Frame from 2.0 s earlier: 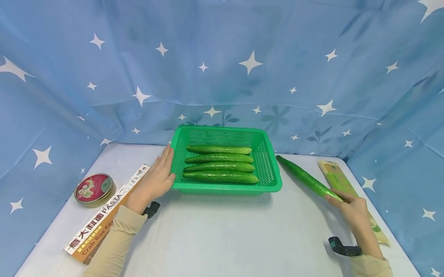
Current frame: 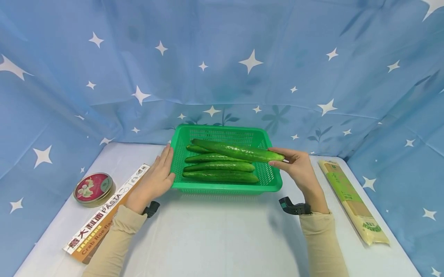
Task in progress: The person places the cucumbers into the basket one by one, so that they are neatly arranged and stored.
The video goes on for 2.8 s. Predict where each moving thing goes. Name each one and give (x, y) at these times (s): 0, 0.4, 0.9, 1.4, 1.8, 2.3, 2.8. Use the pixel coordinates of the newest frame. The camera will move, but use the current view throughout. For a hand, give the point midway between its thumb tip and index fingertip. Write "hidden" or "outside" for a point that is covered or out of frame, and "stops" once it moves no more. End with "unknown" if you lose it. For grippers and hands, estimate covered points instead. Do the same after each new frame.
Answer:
long green cucumber: (238, 152) (227, 170) (227, 177) (225, 179) (221, 181) stops
right hand: (274, 156) (260, 169) (255, 176) (252, 178) stops

